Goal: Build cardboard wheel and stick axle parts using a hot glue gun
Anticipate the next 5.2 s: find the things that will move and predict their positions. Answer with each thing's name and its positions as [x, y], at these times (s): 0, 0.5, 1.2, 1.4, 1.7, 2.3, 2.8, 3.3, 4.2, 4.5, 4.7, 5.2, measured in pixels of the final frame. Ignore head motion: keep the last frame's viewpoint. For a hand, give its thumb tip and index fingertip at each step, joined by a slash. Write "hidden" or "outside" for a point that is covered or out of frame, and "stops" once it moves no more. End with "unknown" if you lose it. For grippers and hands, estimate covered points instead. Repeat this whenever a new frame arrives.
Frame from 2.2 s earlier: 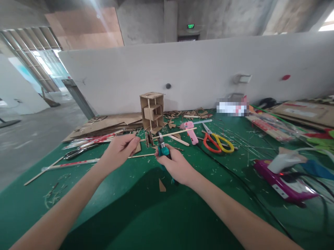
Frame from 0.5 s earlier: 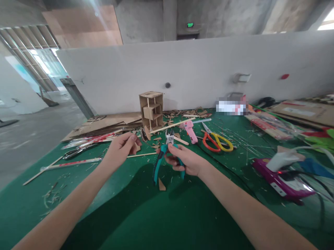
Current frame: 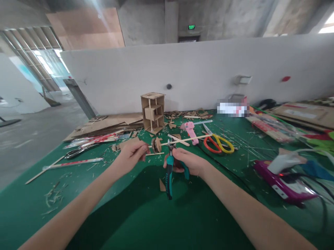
cardboard wheel on stick axle: [157, 145] [156, 143] [160, 142] [160, 142] [160, 141] [158, 141] [158, 142] [158, 142] [155, 146] [152, 141] stops
teal-handled cutting pliers: [172, 163] [170, 160] [182, 155] [182, 155] [183, 155] [180, 155] [180, 155] [178, 150] [176, 152] [170, 159] [166, 159] [164, 162]
left hand: [146, 147]/[146, 155] [146, 146]/[146, 156] [151, 148]/[151, 150] [151, 148]/[151, 149] [151, 147]/[151, 148] [149, 147]/[149, 147] [149, 147]/[150, 147] [149, 148]/[150, 148] [147, 150]/[147, 153] [143, 147]/[144, 148] [144, 138]/[144, 141] [149, 138]/[137, 144]
right hand: [170, 148]/[169, 167] [161, 153]/[165, 152] [173, 148]/[165, 144] [174, 148]/[167, 144] [172, 146]/[165, 142] [172, 146]/[167, 146] [167, 146]/[169, 151] [164, 151]/[176, 159] [164, 150]/[176, 159] [156, 148]/[163, 163] [154, 150]/[157, 161] [154, 150]/[156, 162]

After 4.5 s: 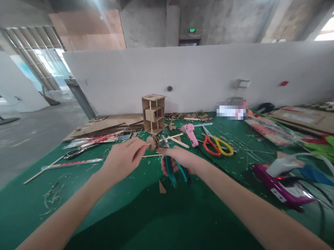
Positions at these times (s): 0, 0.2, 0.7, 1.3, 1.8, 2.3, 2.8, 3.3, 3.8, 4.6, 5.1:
cardboard wheel on stick axle: [153, 143] [153, 139] [153, 141] [153, 135] [156, 131] [156, 132] stops
teal-handled cutting pliers: [171, 161] [167, 161] [164, 164] [168, 159] [167, 154] [165, 152] [166, 154] stops
left hand: [144, 148]/[145, 150] [145, 140]/[145, 143] [150, 140]/[138, 146] [148, 134]/[142, 139] [148, 133]/[144, 136] [147, 133]/[145, 137] [147, 135]/[145, 139] [147, 137]/[145, 141] stops
right hand: [157, 149]/[164, 165] [155, 152]/[157, 163] [155, 152]/[156, 164] [163, 150]/[158, 155] [160, 148]/[159, 146] [161, 147]/[159, 149] [161, 145]/[157, 150] [160, 146]/[159, 154] stops

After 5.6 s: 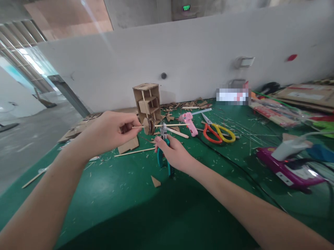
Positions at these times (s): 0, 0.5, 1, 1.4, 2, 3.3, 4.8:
cardboard wheel on stick axle: [149, 126] [159, 118] [154, 110] [168, 110] [159, 114] [151, 114] [148, 115]
teal-handled cutting pliers: [164, 145] [171, 138] [167, 133] [168, 135] [162, 141] [163, 144] [171, 141]
left hand: [140, 131]/[136, 135] [171, 167]/[172, 139] unknown
right hand: [157, 136]/[157, 147] [164, 127]/[165, 137] [159, 132]/[159, 138] [159, 138]/[159, 140] [155, 143]/[154, 147] [155, 148]/[156, 152] [197, 112]/[196, 113]

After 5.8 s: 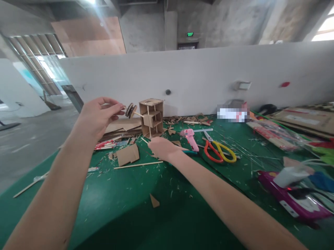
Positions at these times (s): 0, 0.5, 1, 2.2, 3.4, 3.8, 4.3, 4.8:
cardboard wheel on stick axle: [130, 110] [145, 131] [146, 132] [159, 150] [162, 158] stops
teal-handled cutting pliers: [187, 152] [169, 160] [169, 160] [163, 144] stops
pink hot glue gun: [190, 137] [190, 137] [190, 137] [190, 137] [190, 133] [197, 147] [198, 148] [196, 137]
left hand: [125, 106]/[119, 106] [144, 125]/[140, 124] [145, 125]/[144, 122] [162, 141]/[161, 140] [162, 151]/[164, 152] [163, 151]/[162, 154] stops

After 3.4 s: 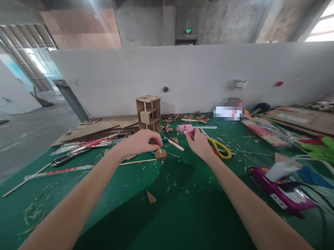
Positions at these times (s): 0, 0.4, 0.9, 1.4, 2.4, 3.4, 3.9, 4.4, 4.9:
cardboard wheel on stick axle: [160, 154] [160, 156] [159, 156] [159, 156] [159, 155] [158, 157] [155, 159] [151, 160] [151, 160]
pink hot glue gun: [188, 130] [194, 144] [196, 145] [194, 133] [191, 138] stops
small cardboard scrap: [174, 140] [174, 140] [174, 140] [174, 140] [171, 142] [171, 92] hidden hidden hidden
left hand: [160, 147]/[161, 148] [161, 148]/[159, 150] [160, 147]/[158, 150] [159, 147]/[159, 150] [159, 148]/[158, 151] [156, 149]/[158, 151] [151, 154]/[152, 157] stops
right hand: [188, 134]/[190, 135] [187, 145]/[189, 145] [186, 143]/[187, 151] [186, 134]/[187, 139] [178, 151]/[168, 148] [169, 125]/[165, 120] [153, 149]/[154, 147] [154, 147]/[155, 146] [156, 135]/[153, 134]

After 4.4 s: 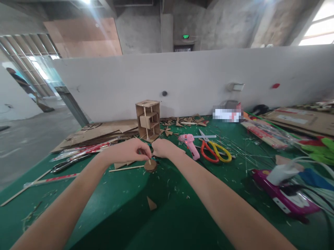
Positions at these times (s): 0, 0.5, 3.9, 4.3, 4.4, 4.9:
left hand: [148, 159]/[149, 161] [148, 159]/[149, 161] [152, 160]/[153, 163] [153, 159]/[153, 161] [154, 157]/[154, 160] [158, 156]/[157, 160]
right hand: [154, 151]/[154, 150] [155, 139]/[152, 139] unknown

